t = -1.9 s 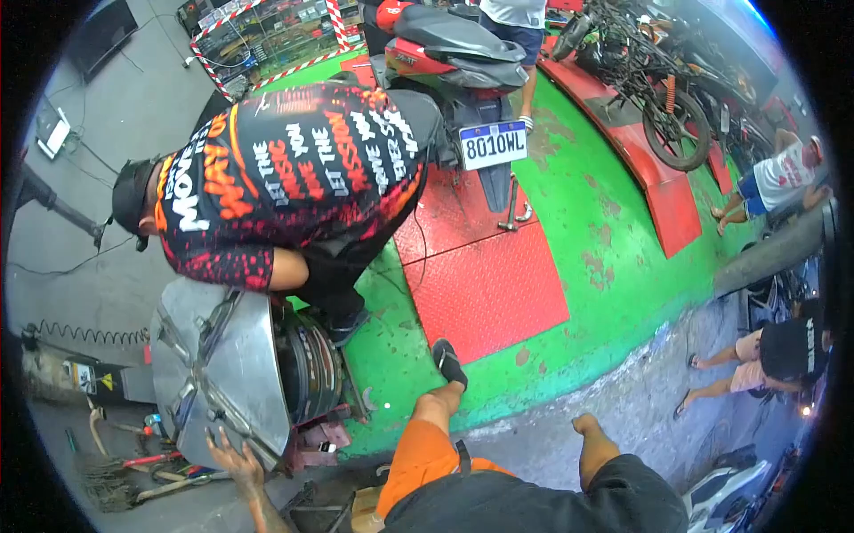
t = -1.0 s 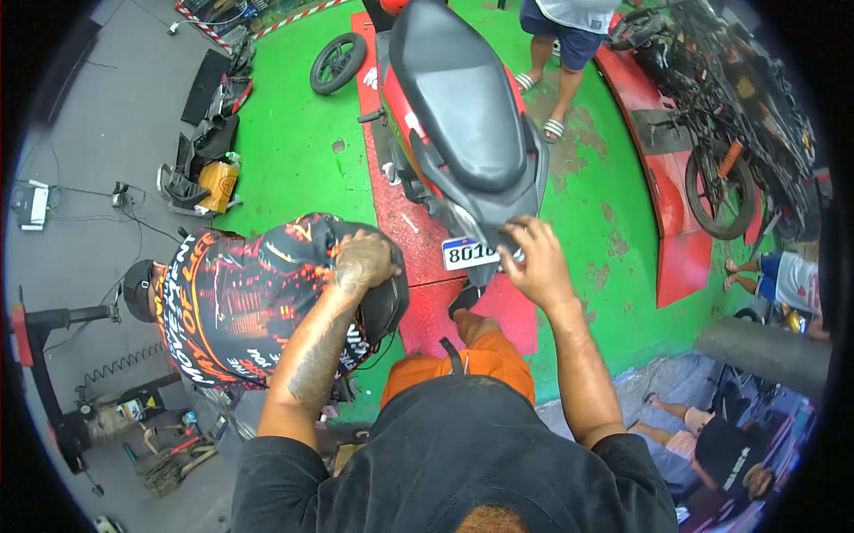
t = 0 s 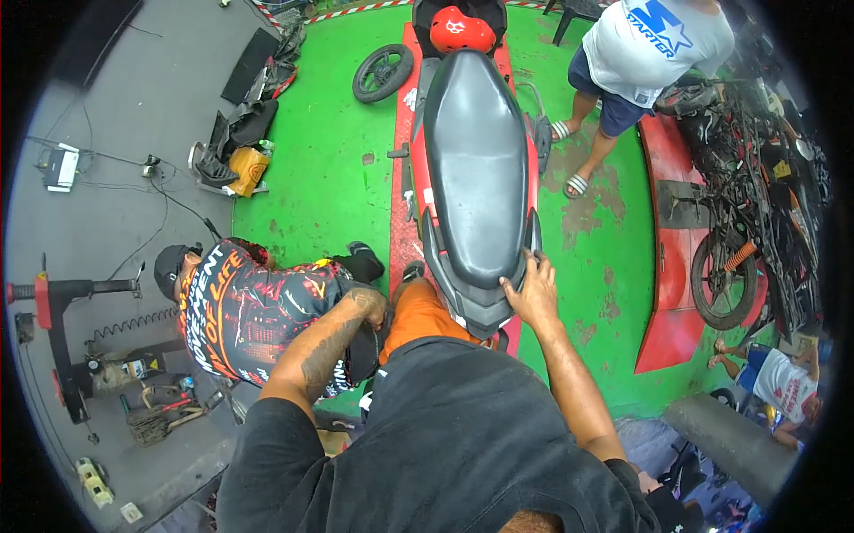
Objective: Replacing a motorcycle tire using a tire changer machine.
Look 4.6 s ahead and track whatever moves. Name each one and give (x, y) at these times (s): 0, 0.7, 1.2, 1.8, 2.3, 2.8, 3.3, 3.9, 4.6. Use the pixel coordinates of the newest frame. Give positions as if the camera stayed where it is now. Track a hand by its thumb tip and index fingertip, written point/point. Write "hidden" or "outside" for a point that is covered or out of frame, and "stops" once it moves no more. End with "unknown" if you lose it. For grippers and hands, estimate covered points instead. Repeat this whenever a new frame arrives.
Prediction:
left hand: (377, 337)/(373, 323) (339, 264)/(346, 262) (300, 241)/(306, 239) (274, 188)/(279, 187) (251, 147)/(257, 152) (249, 209)/(254, 228) (222, 239)/(225, 238) (215, 239)/(226, 238) (210, 240)/(221, 241)
right hand: (503, 284)/(519, 256) (527, 268)/(541, 240) (530, 269)/(544, 244) (522, 230)/(530, 205) (371, 77)/(366, 77) (258, 116)/(262, 117) (246, 240)/(255, 241) (246, 259)/(256, 268) (244, 257)/(254, 268)

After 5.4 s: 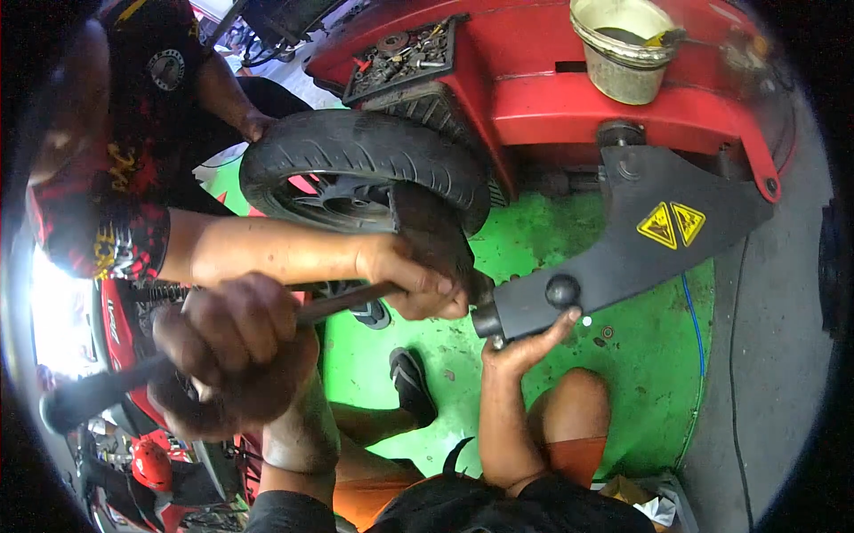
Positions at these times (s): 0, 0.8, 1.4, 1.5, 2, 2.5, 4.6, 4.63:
grey bead breaker arm with yellow warning stickers: (643, 245) (627, 229) (642, 234) (642, 239) (638, 241) (641, 240) (642, 250) (641, 250)
black-handled bead breaker lever with blade: (240, 340) (253, 320) (238, 313) (231, 307) (236, 297) (241, 281) (225, 346) (224, 347)
left hand: (142, 396)/(203, 378) (166, 409)/(207, 381) (174, 418)/(213, 378) (163, 395)/(211, 362) (151, 326)/(209, 324) (155, 309)/(213, 309) (182, 429)/(214, 375) (187, 421)/(218, 366)
right hand: (582, 316)/(555, 281) (574, 315)/(548, 278) (575, 318)/(548, 280) (573, 314)/(546, 278) (570, 307)/(544, 271) (570, 310)/(544, 274) (570, 302)/(546, 264) (570, 301)/(546, 264)

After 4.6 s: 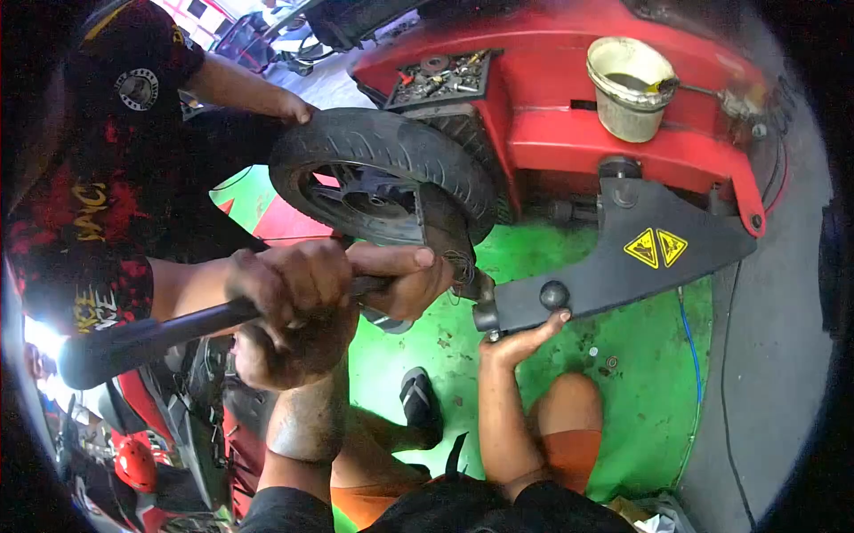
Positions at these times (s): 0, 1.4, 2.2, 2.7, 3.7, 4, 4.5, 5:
grey bead breaker arm with yellow warning stickers: (631, 263) (641, 284) (645, 303) (639, 288) (629, 265) stops
black-handled bead breaker lever with blade: (287, 300) (263, 343) (270, 433) (251, 351) (286, 319) (290, 311) (290, 299) (277, 287)
left hand: (244, 353)/(277, 317) (372, 326)/(371, 318) (383, 423)/(381, 386) (343, 333)/(355, 309) (314, 291)/(330, 262) (312, 284)/(330, 256) (306, 291)/(325, 261) (300, 291)/(321, 263)
right hand: (572, 318)/(551, 287) (600, 346)/(576, 319) (613, 370)/(581, 344) (598, 353)/(573, 324) (569, 312)/(559, 288) (566, 308)/(559, 283) (568, 312)/(556, 286) (570, 320)/(558, 290)

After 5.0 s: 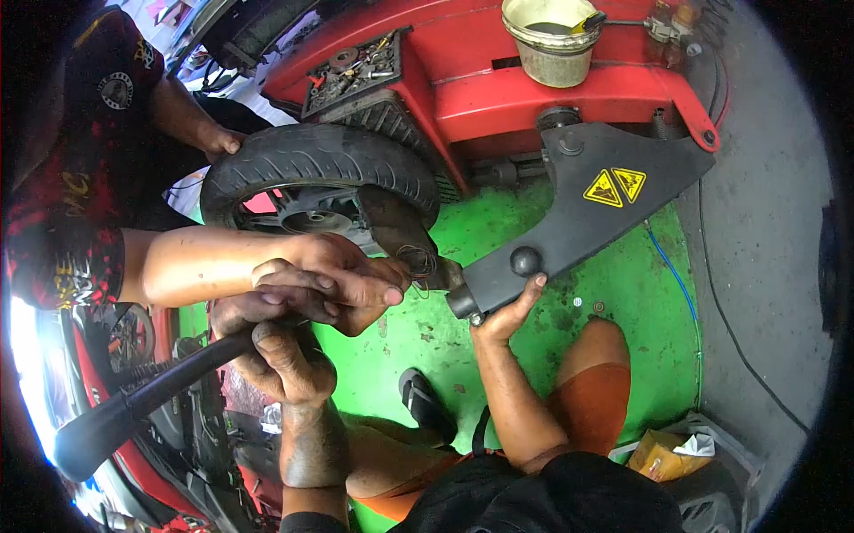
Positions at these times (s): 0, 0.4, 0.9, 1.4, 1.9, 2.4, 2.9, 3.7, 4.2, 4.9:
grey bead breaker arm with yellow warning stickers: (588, 209) (586, 210) (597, 212) (586, 209) (587, 208) (584, 234) (584, 234) (584, 234) (594, 219) (508, 286)
black-handled bead breaker lever with blade: (240, 344) (226, 350) (214, 354) (184, 350) (184, 350) (184, 350) (184, 350) (184, 350) (249, 342) (215, 350)
left hand: (266, 339)/(279, 302) (273, 335)/(279, 299) (279, 354)/(271, 267) (202, 52)/(193, 57) (178, 192)/(192, 164) (353, 324)/(367, 325) (373, 357)/(363, 344) (387, 325)/(377, 313) (464, 287)/(407, 252) (425, 272)/(408, 250)
right hand: (545, 281)/(525, 256) (544, 278)/(524, 253) (546, 274)/(525, 250) (541, 269)/(521, 245) (541, 266)/(522, 246) (504, 281)/(506, 261) (344, 68)/(350, 61) (302, 117)/(323, 102) (289, 109)/(307, 97) (289, 108)/(310, 98)

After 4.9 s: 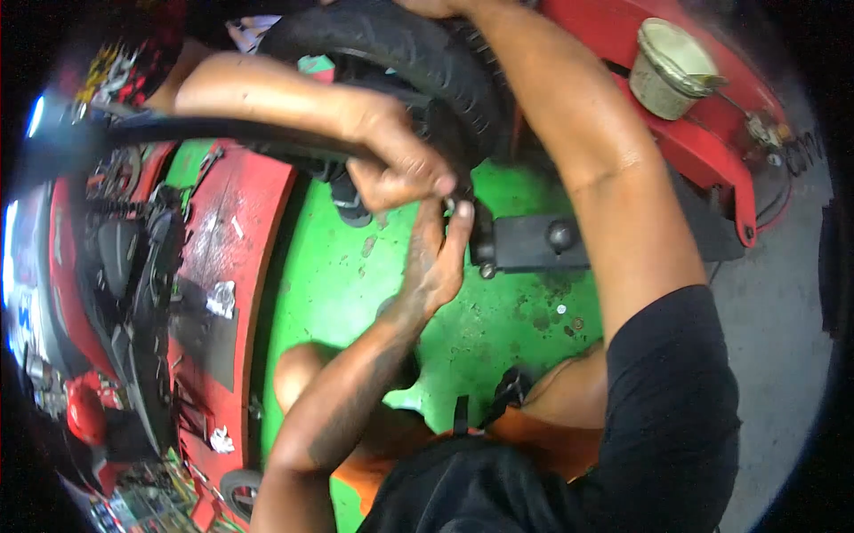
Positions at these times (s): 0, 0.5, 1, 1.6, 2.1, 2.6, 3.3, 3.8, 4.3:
grey bead breaker arm with yellow warning stickers: (560, 240) (560, 223) (566, 204) (577, 199) (573, 186) (572, 188) (567, 183) (568, 187) (565, 178)
black-handled bead breaker lever with blade: (240, 131) (285, 185) (320, 167) (325, 181) (339, 157) (336, 163) (340, 154) (326, 159) (337, 155)
left hand: (457, 201)/(442, 176) (449, 253)/(447, 232) (451, 270)/(447, 230) (454, 260)/(434, 246) (451, 254)/(443, 239) (451, 254)/(443, 240) (444, 259)/(437, 243) (455, 265)/(438, 248) (453, 257)/(441, 245)
right hand: outside/(409, 1) (378, 4)/(392, 4) (381, 6)/(398, 5) outside/(391, 2) outside/(384, 5) outside/(390, 11) outside/(397, 2) (378, 1)/(392, 9) (367, 9)/(384, 12)

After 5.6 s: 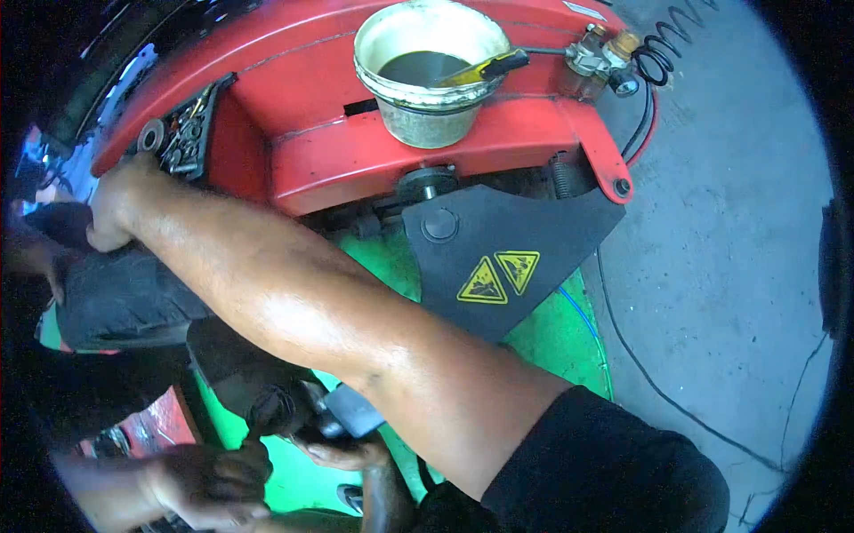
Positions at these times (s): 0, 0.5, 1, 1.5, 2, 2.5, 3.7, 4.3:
grey bead breaker arm with yellow warning stickers: (480, 280) (486, 289) (486, 303) (496, 372) outside outside hidden (503, 389)
black-handled bead breaker lever with blade: (227, 493) (223, 488) (183, 518) (164, 531) (167, 530) (261, 505) (514, 487) (468, 375)
left hand: (254, 526)/(228, 508) (246, 500)/(247, 503) (310, 432)/(313, 425) (351, 456)/(321, 431) (381, 467)/(337, 436) (353, 509)/(354, 486) (213, 505)/(201, 499) (227, 482)/(218, 472)
right hand: (95, 236)/(114, 208) (100, 234)/(120, 204) (102, 213)/(127, 190) (96, 212)/(128, 195) (56, 178)/(70, 140) outside (407, 456)/(414, 421) (408, 452)/(403, 427)

